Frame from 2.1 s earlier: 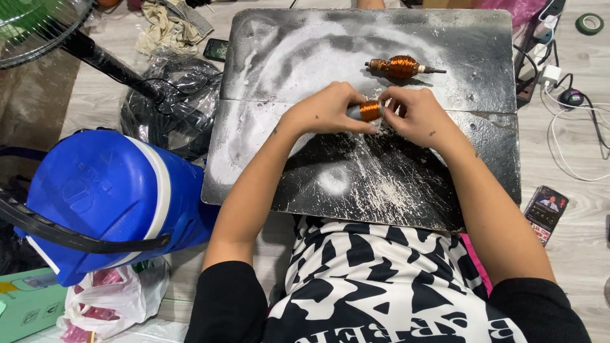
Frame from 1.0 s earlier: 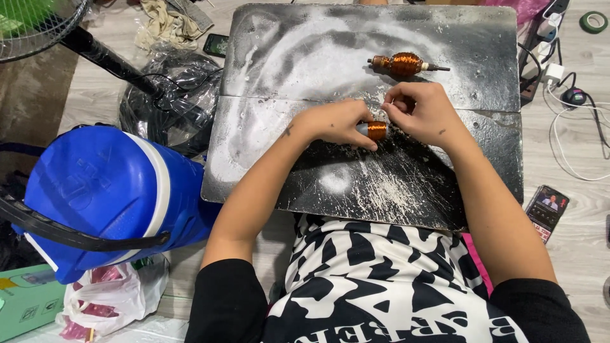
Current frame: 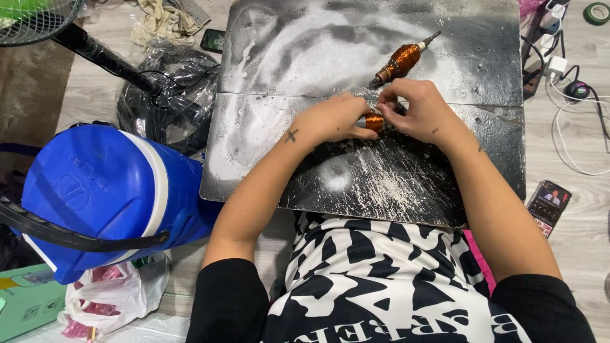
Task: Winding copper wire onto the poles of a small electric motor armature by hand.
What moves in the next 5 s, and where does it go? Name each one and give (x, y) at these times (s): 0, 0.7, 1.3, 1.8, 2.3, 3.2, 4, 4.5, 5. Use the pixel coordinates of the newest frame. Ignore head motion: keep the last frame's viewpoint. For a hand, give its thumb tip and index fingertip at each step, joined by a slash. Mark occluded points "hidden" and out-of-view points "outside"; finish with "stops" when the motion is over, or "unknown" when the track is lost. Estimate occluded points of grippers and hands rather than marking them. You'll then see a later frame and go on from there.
grey tube spool wound with copper wire: (373, 121) (369, 85) (364, 88) (355, 78) (337, 60) (317, 45) (285, 36) (282, 37) (277, 36)
copper-wound motor armature with shaft: (404, 59) (404, 59) (404, 61) (406, 66) (399, 73) (415, 54) (433, 44) (433, 48) (448, 30)
left hand: (371, 135)/(362, 124) (380, 90)/(368, 88) (372, 96)/(354, 89) (361, 86)/(345, 81) (346, 65)/(327, 63) (325, 49)/(308, 48) (295, 38)/(277, 40) (293, 40)/(277, 43) (288, 37)/(274, 46)
right hand: (382, 108)/(380, 106) (385, 100)/(380, 95) (436, 67)/(434, 33) (430, 68)/(430, 51) (429, 79)/(426, 75) (439, 68)/(434, 70) (456, 58)/(450, 58) (456, 60)/(449, 57) (478, 38)/(467, 63)

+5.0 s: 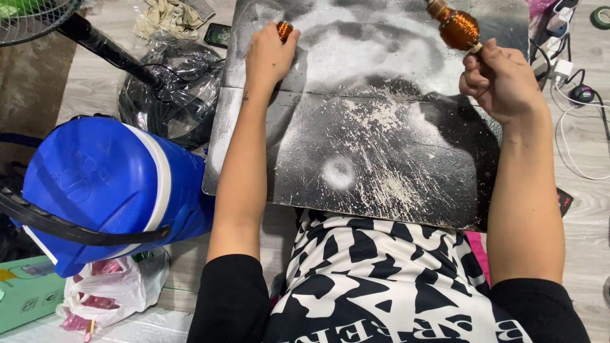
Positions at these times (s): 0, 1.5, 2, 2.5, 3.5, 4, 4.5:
grey tube spool wound with copper wire: (284, 30) (258, 8) hidden hidden (379, 77) (372, 76) (371, 81)
copper-wound motor armature with shaft: (459, 30) (432, 66) (421, 66) (415, 63) (420, 52) (426, 49) (426, 49)
left hand: (295, 32)/(281, 41) (278, 7)/(264, 13) outside unknown
right hand: (490, 38)/(477, 63) (470, 69)/(470, 59) (453, 77)/(450, 62) (448, 75)/(445, 64) (450, 71)/(451, 66) (403, 91)/(395, 81) (388, 95)/(384, 99)

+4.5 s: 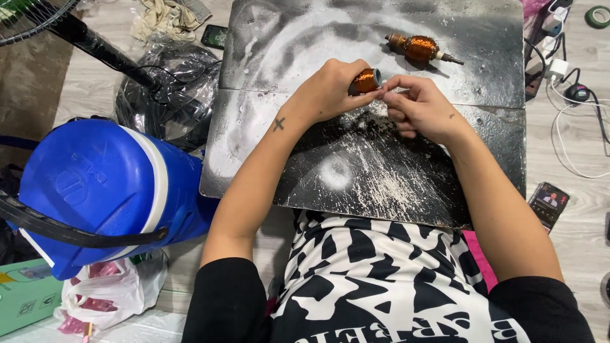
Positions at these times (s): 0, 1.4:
grey tube spool wound with copper wire: (366, 81) (365, 118)
left hand: (378, 93)/(367, 81) (367, 135)/(356, 132)
right hand: (384, 95)/(379, 99) (381, 107)/(377, 101)

